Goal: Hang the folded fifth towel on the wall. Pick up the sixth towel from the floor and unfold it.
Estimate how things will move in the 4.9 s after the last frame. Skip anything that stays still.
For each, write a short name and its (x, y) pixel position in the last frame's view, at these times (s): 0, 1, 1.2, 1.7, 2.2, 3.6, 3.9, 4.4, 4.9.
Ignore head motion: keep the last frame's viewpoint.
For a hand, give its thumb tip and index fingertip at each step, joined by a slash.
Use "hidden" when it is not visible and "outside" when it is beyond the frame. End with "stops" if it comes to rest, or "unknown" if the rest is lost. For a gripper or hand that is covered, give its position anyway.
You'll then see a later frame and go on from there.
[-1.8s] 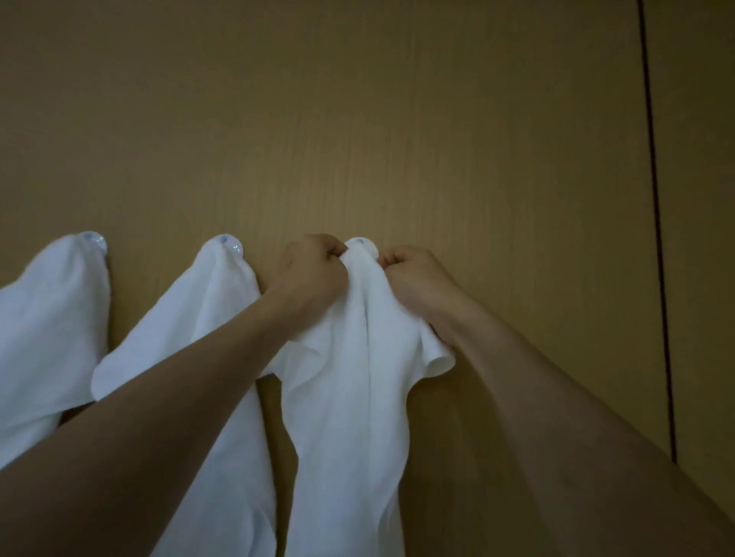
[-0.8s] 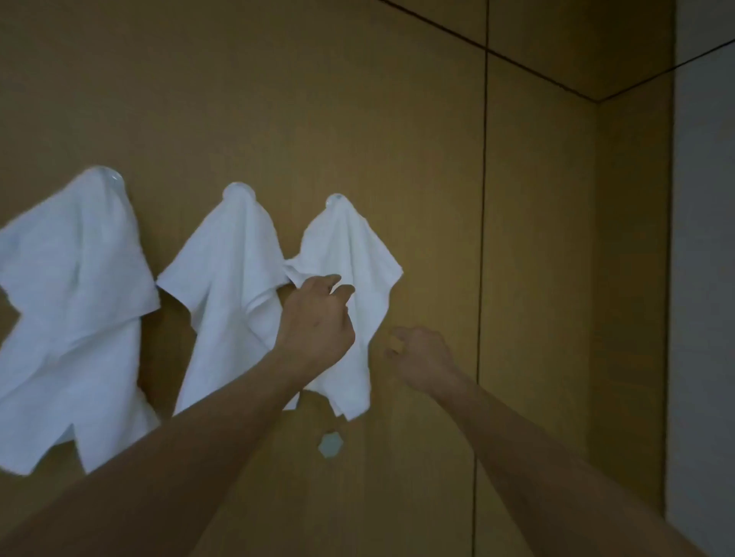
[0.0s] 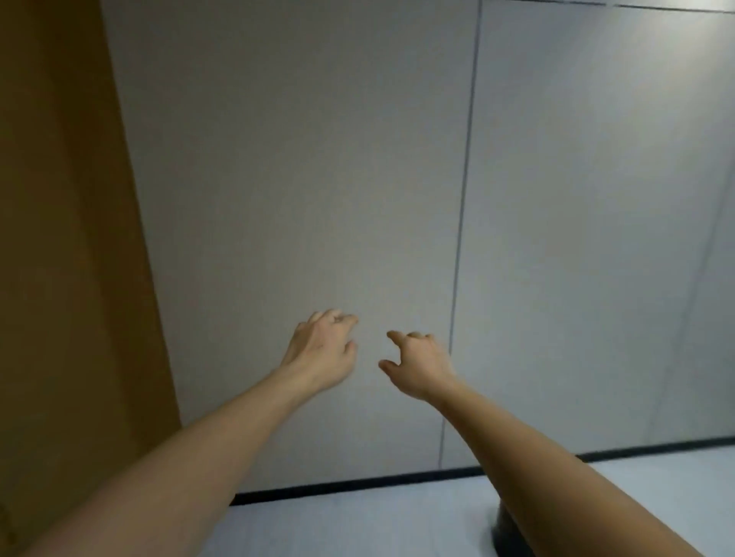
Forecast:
left hand: (354, 337)/(354, 314) outside outside outside outside outside outside unknown
right hand: (378, 359)/(389, 332) outside outside outside outside outside outside unknown

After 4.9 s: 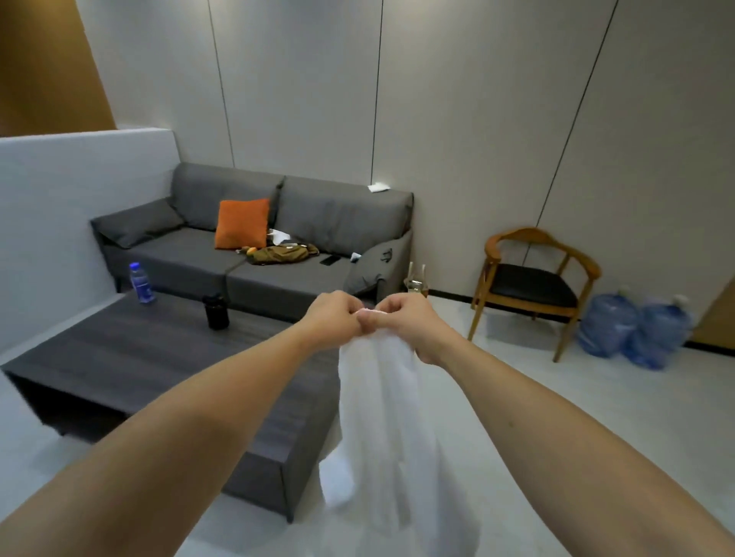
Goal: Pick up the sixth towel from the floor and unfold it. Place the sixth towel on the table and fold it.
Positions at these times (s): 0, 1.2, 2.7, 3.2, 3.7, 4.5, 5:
white towel (sixth): (385, 436) (328, 249) (125, 197) (221, 285) (286, 343) (253, 351) (257, 368)
left hand: (371, 325)/(369, 327) (321, 197)/(326, 188) (39, 163)/(49, 163) (214, 297)/(217, 295) (284, 359)/(287, 362) (209, 369)/(202, 377) (287, 393)/(281, 397)
right hand: (355, 318)/(371, 324) (333, 191)/(332, 195) (162, 162)/(175, 162) (272, 262)/(267, 267) (320, 308)/(322, 311) (253, 320)/(251, 321) (306, 376)/(298, 377)

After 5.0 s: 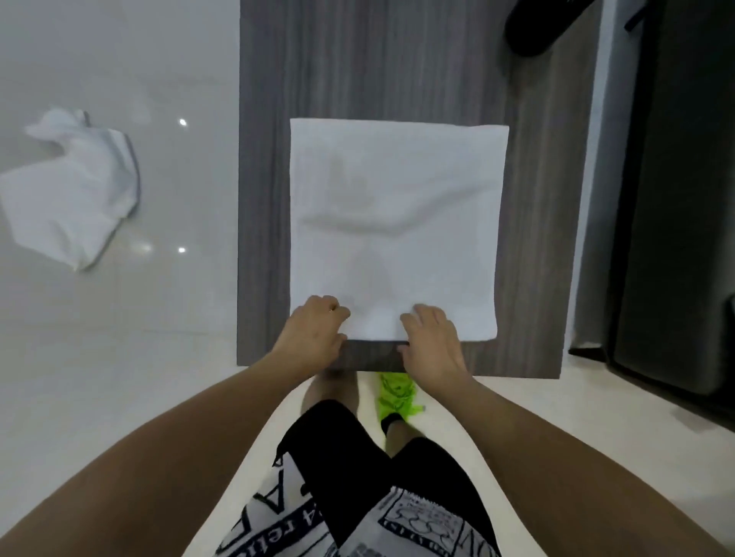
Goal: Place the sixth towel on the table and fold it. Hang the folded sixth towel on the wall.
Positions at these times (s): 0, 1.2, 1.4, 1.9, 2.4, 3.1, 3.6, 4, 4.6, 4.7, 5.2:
white towel (sixth): (394, 230) outside hidden hidden hidden hidden hidden hidden hidden outside outside
left hand: (341, 332)/(342, 314) outside unknown
right hand: (401, 345)/(405, 320) outside unknown

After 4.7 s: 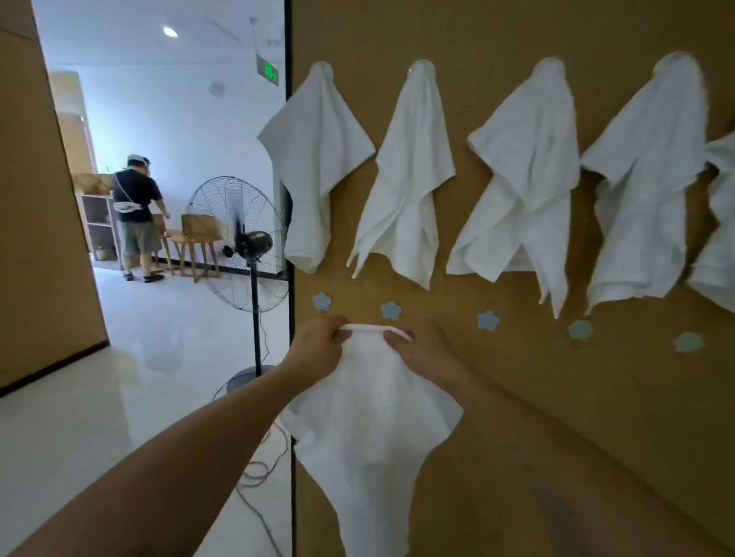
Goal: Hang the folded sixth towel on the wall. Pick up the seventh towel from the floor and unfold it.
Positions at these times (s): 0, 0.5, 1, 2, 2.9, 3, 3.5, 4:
white towel (sixth): (370, 425) (296, 360) (317, 370) (301, 377) hidden hidden hidden hidden
left hand: (343, 329)/(348, 338) (292, 300)/(304, 306) (313, 326)/(317, 326) (287, 351)/(298, 339) unknown
right hand: (385, 331)/(391, 350) (328, 314)/(322, 308) (323, 332)/(325, 324) (313, 383)/(322, 386) unknown

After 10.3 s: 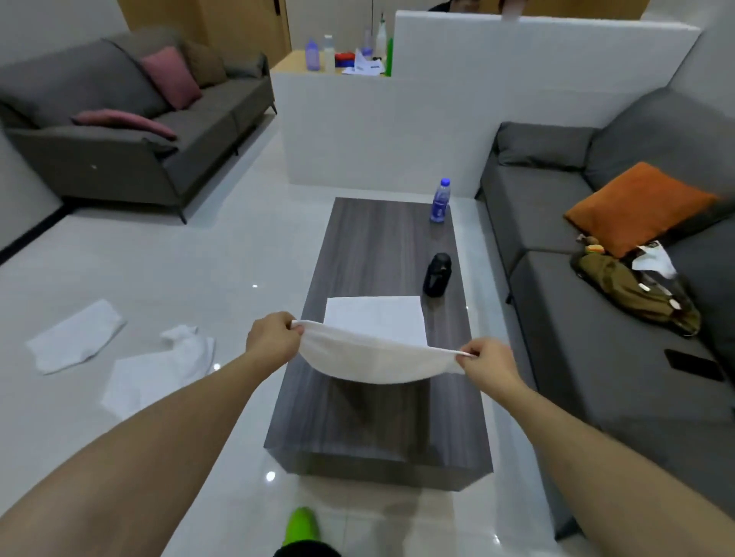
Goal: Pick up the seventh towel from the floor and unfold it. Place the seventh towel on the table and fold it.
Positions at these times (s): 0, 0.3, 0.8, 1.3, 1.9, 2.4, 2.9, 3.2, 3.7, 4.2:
white towel (seventh): (374, 341) (377, 395) (372, 366) (370, 366) (370, 366) (383, 394) (375, 386) (293, 355) outside hidden
left hand: (294, 324)/(298, 330) (299, 364)/(301, 369) (307, 326)/(307, 333) (324, 349)/(318, 351) (348, 459)/(351, 434) (347, 454)/(357, 445) (321, 343)/(324, 343) (192, 319)/(193, 322) outside unknown
right hand: (460, 356)/(457, 360) (455, 396)/(454, 399) (430, 334)/(431, 335) (406, 347)/(411, 347) (381, 458)/(369, 421) (404, 449)/(394, 437) (363, 335)/(368, 343) (249, 298)/(257, 307) outside unknown

